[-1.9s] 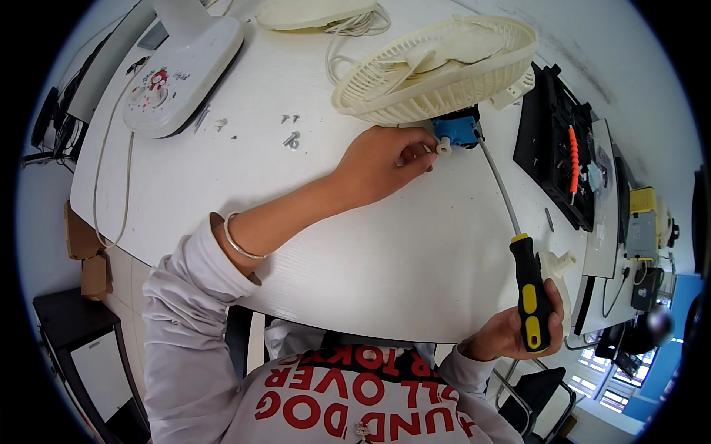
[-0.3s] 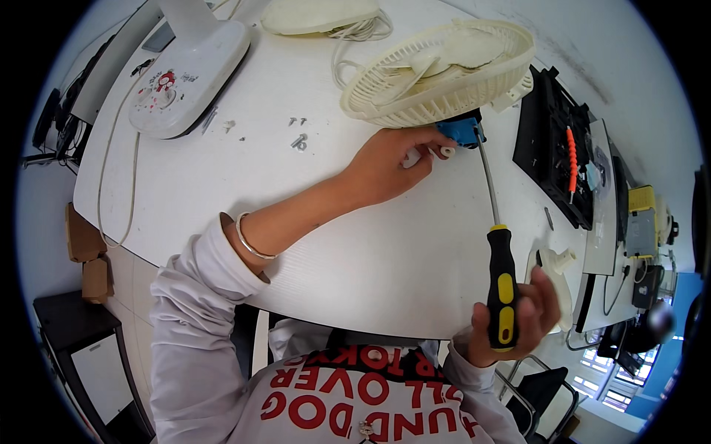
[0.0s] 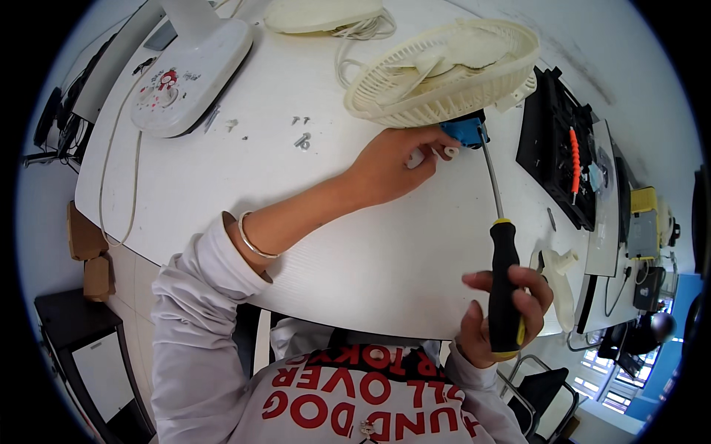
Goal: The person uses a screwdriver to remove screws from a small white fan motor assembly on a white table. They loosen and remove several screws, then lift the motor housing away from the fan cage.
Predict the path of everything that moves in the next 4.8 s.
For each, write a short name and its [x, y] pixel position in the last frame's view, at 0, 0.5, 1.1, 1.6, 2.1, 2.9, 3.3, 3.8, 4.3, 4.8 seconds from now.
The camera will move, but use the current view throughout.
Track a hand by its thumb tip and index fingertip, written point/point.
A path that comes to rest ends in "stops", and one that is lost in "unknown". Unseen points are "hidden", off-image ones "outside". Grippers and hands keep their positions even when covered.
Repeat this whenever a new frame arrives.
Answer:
black and yellow screwdriver: [503, 240] [496, 245] [500, 242] [487, 239] [398, 204] [412, 202] [473, 220] [477, 221] [466, 213] [474, 209]
cream fan cage with motor assembly: [444, 80] [445, 80] [445, 80] [446, 80] [457, 71] stops
left hand: [430, 159]/[456, 146] [431, 160]/[456, 147] [431, 161]/[456, 148] [431, 161]/[459, 144] [386, 143]/[395, 141] [377, 164]/[397, 187] [452, 228]/[477, 238] [467, 221]/[485, 233] [449, 206]/[463, 218] [460, 210]/[459, 215]
right hand: [450, 309]/[504, 294] [433, 301]/[471, 294] [456, 278]/[499, 277] [456, 266]/[498, 268] [399, 244]/[420, 234] [386, 287]/[397, 273] [434, 275]/[446, 272] [438, 282]/[462, 277] [435, 293]/[446, 276] [436, 292]/[459, 278]

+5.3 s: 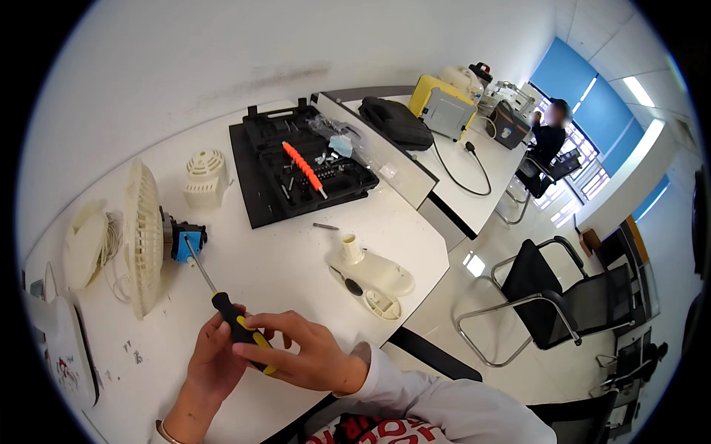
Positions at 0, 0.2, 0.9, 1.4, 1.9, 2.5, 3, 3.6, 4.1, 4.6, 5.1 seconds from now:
black and yellow screwdriver: [224, 306] [222, 307] [237, 299] [239, 293] [239, 294] [237, 294] [239, 292] [242, 288] [244, 276] [249, 266] [252, 273]
left hand: [219, 324]/[240, 307] [217, 327]/[240, 309] [227, 318]/[266, 294] [242, 306]/[268, 290] [243, 304]/[265, 290] [243, 299]/[260, 286] [243, 301]/[259, 287] [244, 291]/[260, 291] [219, 284]/[205, 264] [208, 267]/[201, 241] [208, 273]/[203, 245]
right hand: [260, 359]/[237, 347] [266, 358]/[241, 355] [276, 351]/[261, 339] [273, 345]/[262, 338] [272, 352]/[255, 342] [269, 351]/[248, 333] [270, 345]/[251, 321] [272, 343]/[262, 300] [279, 311]/[274, 280] [279, 302]/[280, 271] [275, 307]/[272, 275]

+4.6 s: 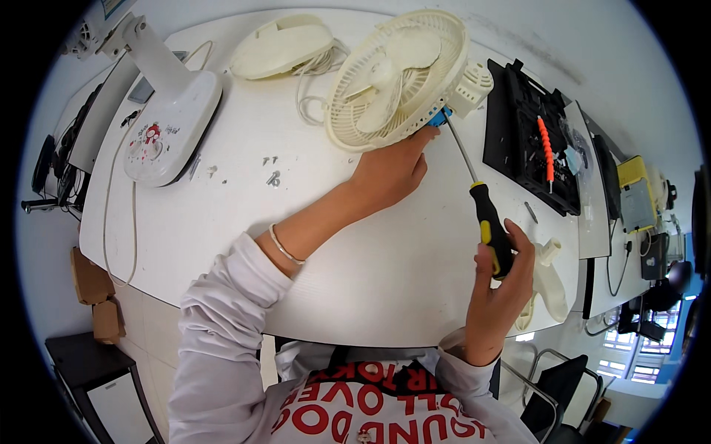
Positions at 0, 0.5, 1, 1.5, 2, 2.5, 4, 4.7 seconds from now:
black and yellow screwdriver: [481, 195] [473, 201] [459, 212] [434, 217] [427, 222] [431, 224] [424, 225] hidden
cream fan cage with motor assembly: [400, 83] [398, 84] [395, 85] [383, 82] stops
left hand: [416, 157]/[432, 132] [410, 161]/[429, 136] [404, 155]/[424, 140] [402, 143]/[407, 138] [405, 143]/[414, 116] [404, 142]/[415, 115] [406, 144]/[410, 142] [411, 147]/[409, 144]
right hand: [481, 246]/[504, 223] [467, 244]/[489, 217] [456, 247]/[464, 223] [442, 250]/[416, 224] [437, 244]/[417, 222] [441, 246]/[418, 226] [433, 245]/[408, 226] unknown

